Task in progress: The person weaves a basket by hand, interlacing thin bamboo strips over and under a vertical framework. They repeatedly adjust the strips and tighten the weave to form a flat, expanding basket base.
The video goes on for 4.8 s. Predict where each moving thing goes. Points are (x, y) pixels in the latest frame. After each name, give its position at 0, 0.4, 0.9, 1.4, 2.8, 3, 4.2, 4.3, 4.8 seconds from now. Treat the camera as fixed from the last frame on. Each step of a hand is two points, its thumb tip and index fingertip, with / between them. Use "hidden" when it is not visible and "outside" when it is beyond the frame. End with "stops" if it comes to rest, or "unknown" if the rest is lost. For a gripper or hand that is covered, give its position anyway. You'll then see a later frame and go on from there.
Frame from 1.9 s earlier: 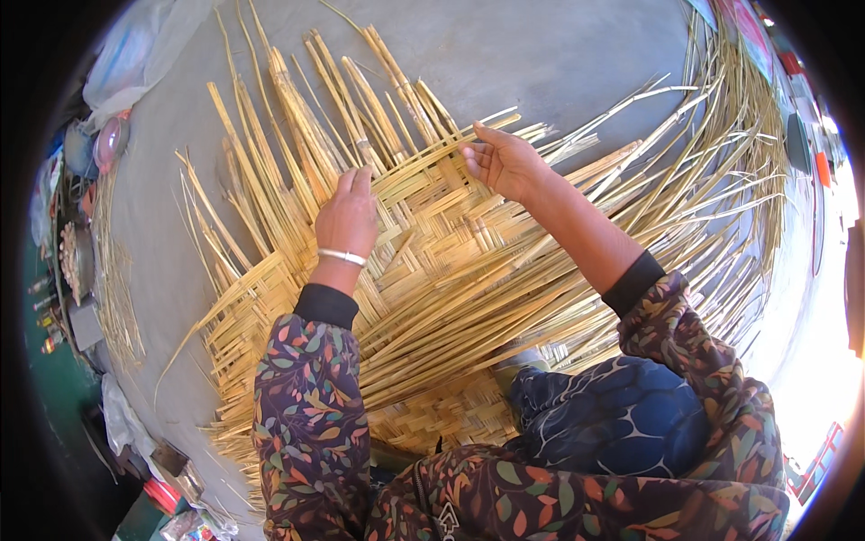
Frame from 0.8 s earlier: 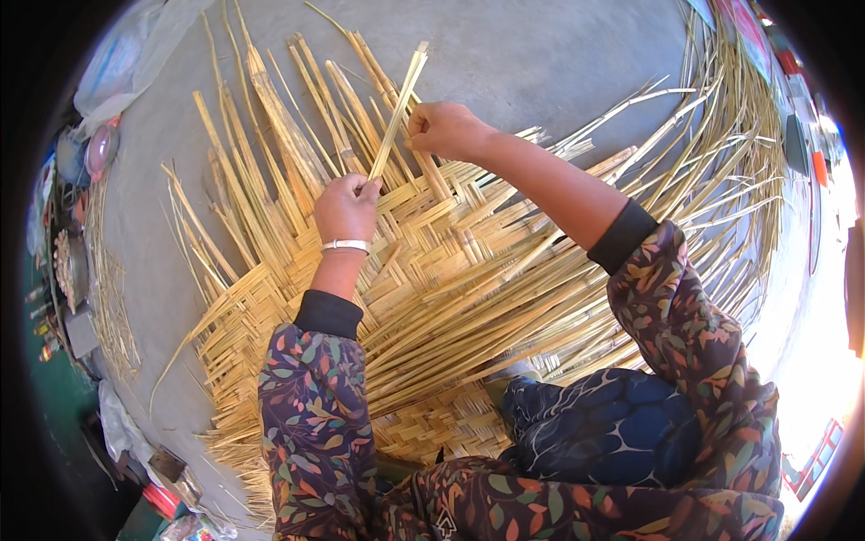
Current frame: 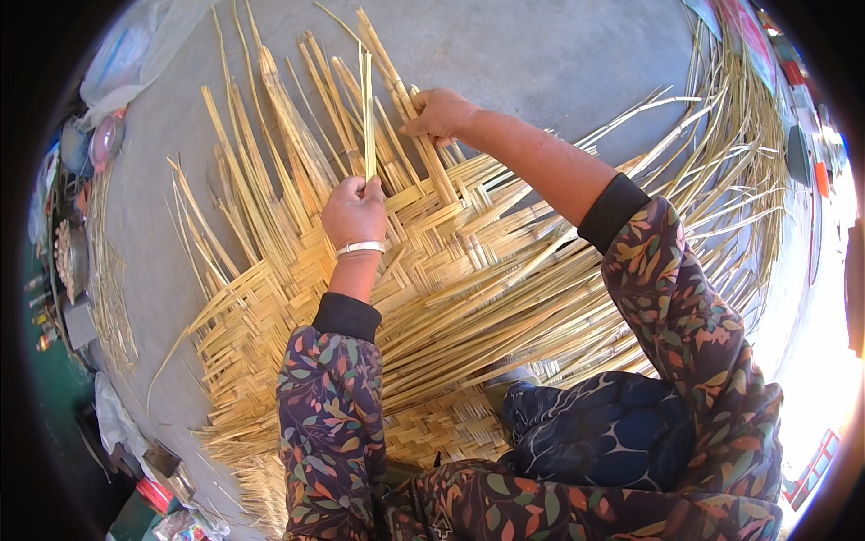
right hand: (399, 132)/(411, 128) (407, 133)/(417, 132) (413, 135)/(427, 130) (409, 135)/(410, 136) (408, 136)/(414, 134) (414, 135)/(416, 135) (414, 151)/(413, 145) (414, 151)/(412, 144) (423, 139)/(419, 114)

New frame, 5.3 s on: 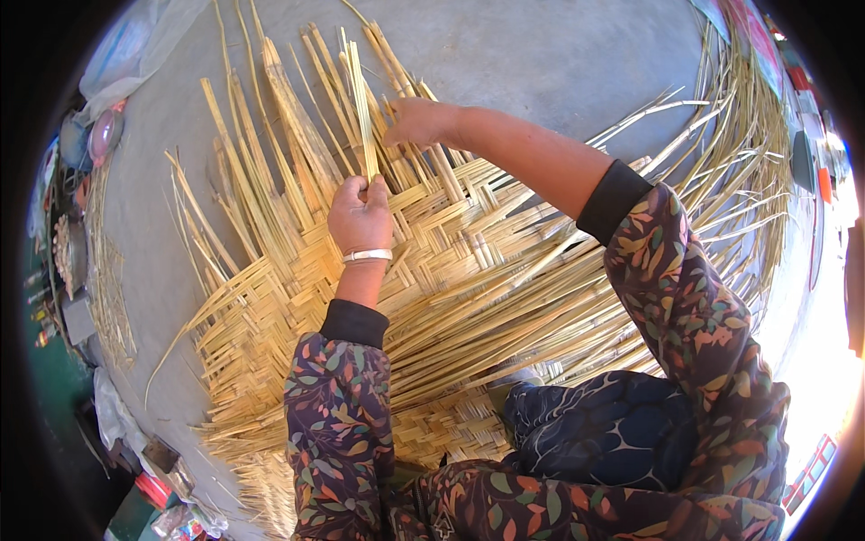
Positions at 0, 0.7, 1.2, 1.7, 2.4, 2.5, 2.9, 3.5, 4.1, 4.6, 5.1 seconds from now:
short pale split bamboo strips: (362, 111) (356, 105) (347, 106) (412, 114) (426, 137) (423, 138) (431, 144) (448, 165) (431, 167) stops
left hand: (379, 179)/(370, 191) (372, 175)/(366, 190) (364, 172)/(363, 187) (385, 179)/(377, 186) (390, 189)/(377, 193) (391, 186)/(380, 189) (389, 185)/(383, 187) (385, 218)/(373, 192) (371, 215)/(348, 193) (353, 204)/(345, 193) (353, 177)/(344, 181)
right hand: (386, 141)/(387, 132) (382, 138)/(392, 132) (383, 127)/(384, 132) (400, 108)/(394, 111) (430, 115)/(417, 100) (422, 116)/(409, 100) (437, 131)/(438, 127) (455, 165)/(462, 161) (443, 161)/(444, 157) (444, 161)/(457, 157) (448, 161)/(463, 158)

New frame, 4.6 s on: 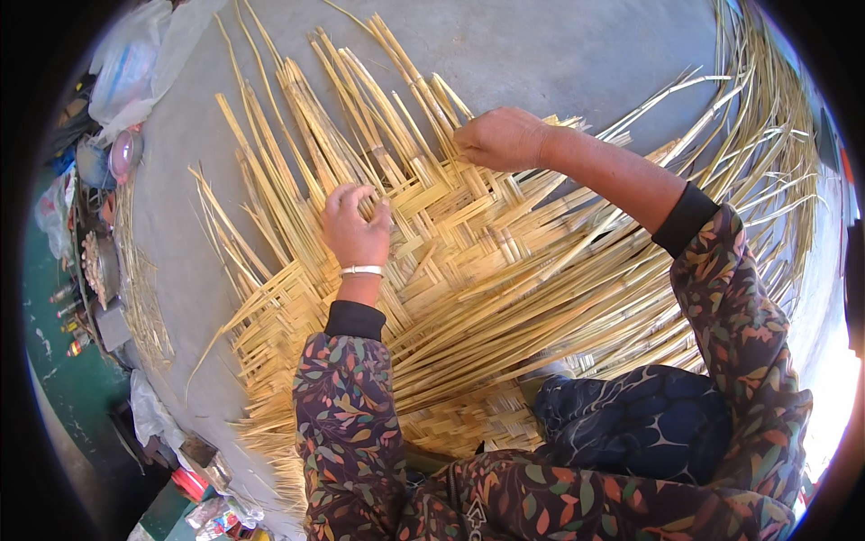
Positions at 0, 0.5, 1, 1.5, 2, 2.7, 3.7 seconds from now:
short pale split bamboo strips: (456, 161) (459, 162) (455, 164) (453, 160) (461, 164) (506, 145) (448, 104)
left hand: (378, 203)/(369, 193) (376, 176)/(369, 180) (368, 175)/(363, 177) (403, 216)/(391, 192) (406, 228)/(399, 198) (476, 171)/(471, 156) (463, 144)/(453, 155)
right hand: (465, 155)/(478, 150) (469, 155)/(484, 151) (466, 156)/(483, 151) (459, 150)/(474, 143) (468, 160)/(481, 153) (521, 142)/(529, 138) (454, 123)/(449, 122)

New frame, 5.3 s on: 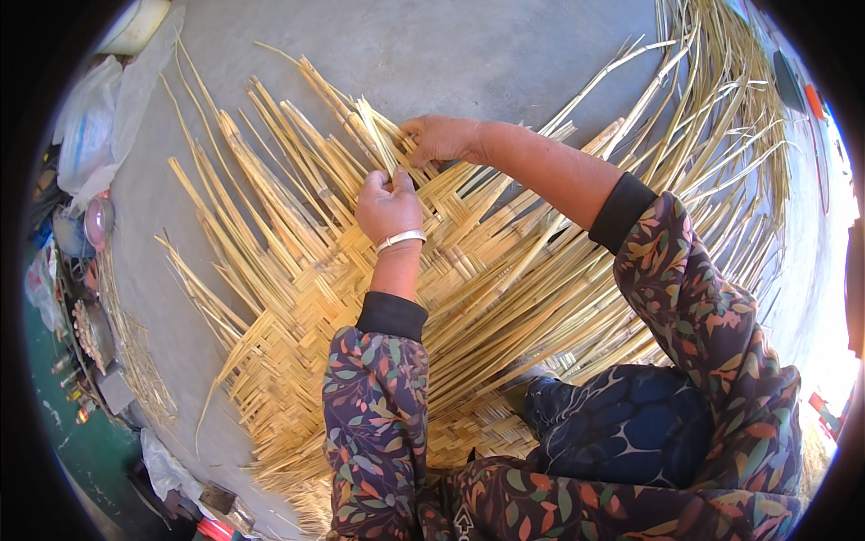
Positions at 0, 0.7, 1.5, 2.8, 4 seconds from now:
short pale split bamboo strips: (377, 137) (383, 135) (392, 126) (449, 181) hidden
long bamboo strip with thin tail: (231, 358) (231, 358) (231, 358) hidden (211, 373)
left hand: (403, 167)/(393, 179) (404, 168)/(395, 180) (408, 167)/(398, 179) (425, 209)/(419, 185) (223, 347)/(228, 345)
right hand: (410, 167)/(397, 154) (402, 158)/(400, 157) (419, 161)/(413, 155) (452, 158)/(447, 157) (319, 285)/(303, 276)

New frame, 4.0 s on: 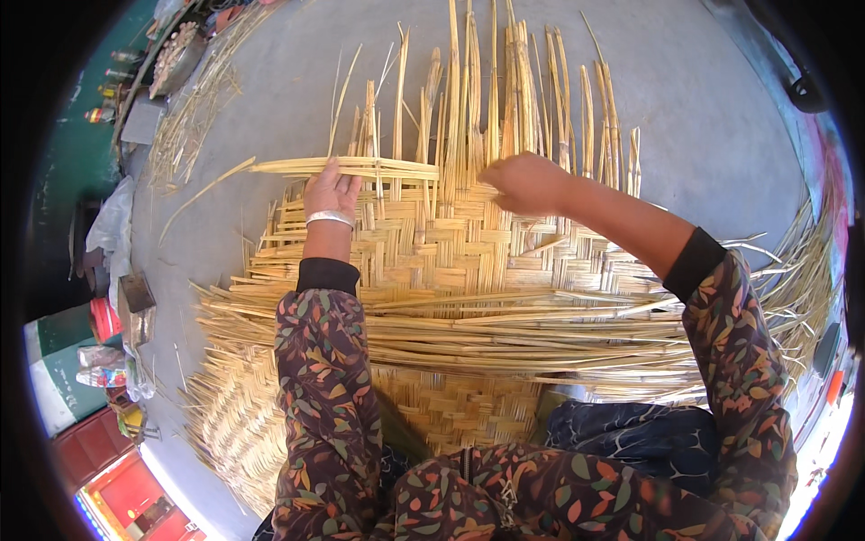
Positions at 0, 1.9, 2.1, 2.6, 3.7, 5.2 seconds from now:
long bamboo strip with thin tail: (304, 166) (408, 82) (407, 80) (410, 57) (329, 142) (295, 174)
left hand: (334, 160)/(336, 163) (414, 163)/(413, 163) (409, 160)/(409, 163) (399, 144)/(399, 159) (368, 153)/(375, 147) (289, 178)/(292, 173)
right hand: (499, 196)/(485, 179) (429, 167)/(438, 170) (430, 165)/(438, 167) (431, 166)/(441, 170) (427, 177)/(425, 178) (454, 188)/(442, 179)

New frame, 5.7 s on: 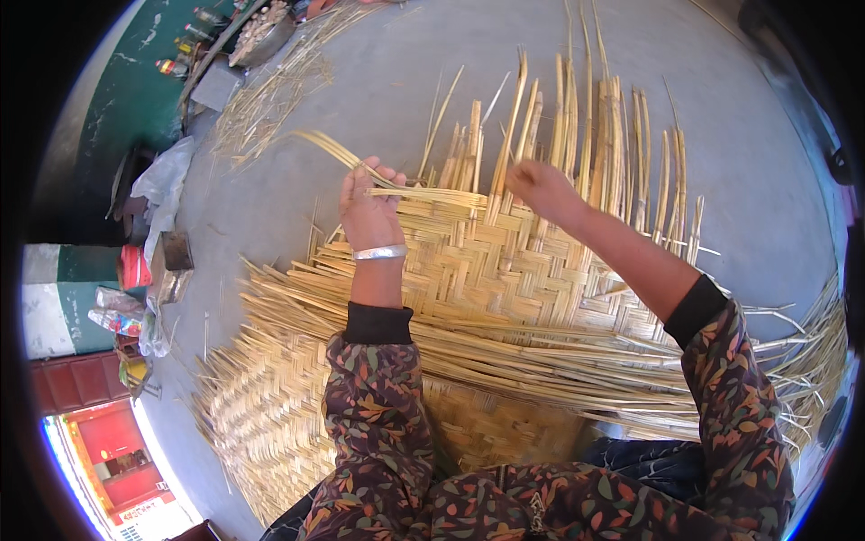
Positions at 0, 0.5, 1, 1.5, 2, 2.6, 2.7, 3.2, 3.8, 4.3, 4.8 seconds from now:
long bamboo strip with thin tail: (349, 160) (440, 51) (577, 73) (545, 133) (530, 154) (521, 247) (525, 252) (525, 261) stops
bunch of long loose bamboo strips: (541, 372) (541, 372) (541, 372) (541, 372) (541, 372) (555, 363) (555, 363) (549, 359) (546, 360) (547, 358) (549, 353)
left hand: (362, 168)/(376, 161) (428, 183)/(441, 195) (340, 205)/(323, 196) (523, 241)/(504, 201) (512, 244)/(499, 205) (481, 351)/(481, 343) (480, 368)/(481, 361) (463, 389)/(465, 381) (464, 346)/(468, 328) (461, 338)/(459, 328) (493, 333)/(490, 324)
right hand: (509, 179)/(514, 187) (451, 82)/(429, 107) (591, 153)/(583, 172) (627, 235)/(627, 230) (619, 258)/(617, 248) (630, 289)/(623, 284) (627, 292)/(623, 284) (596, 414)/(598, 401) (608, 390)/(607, 382) (626, 365)/(622, 357) (642, 357)/(643, 347)

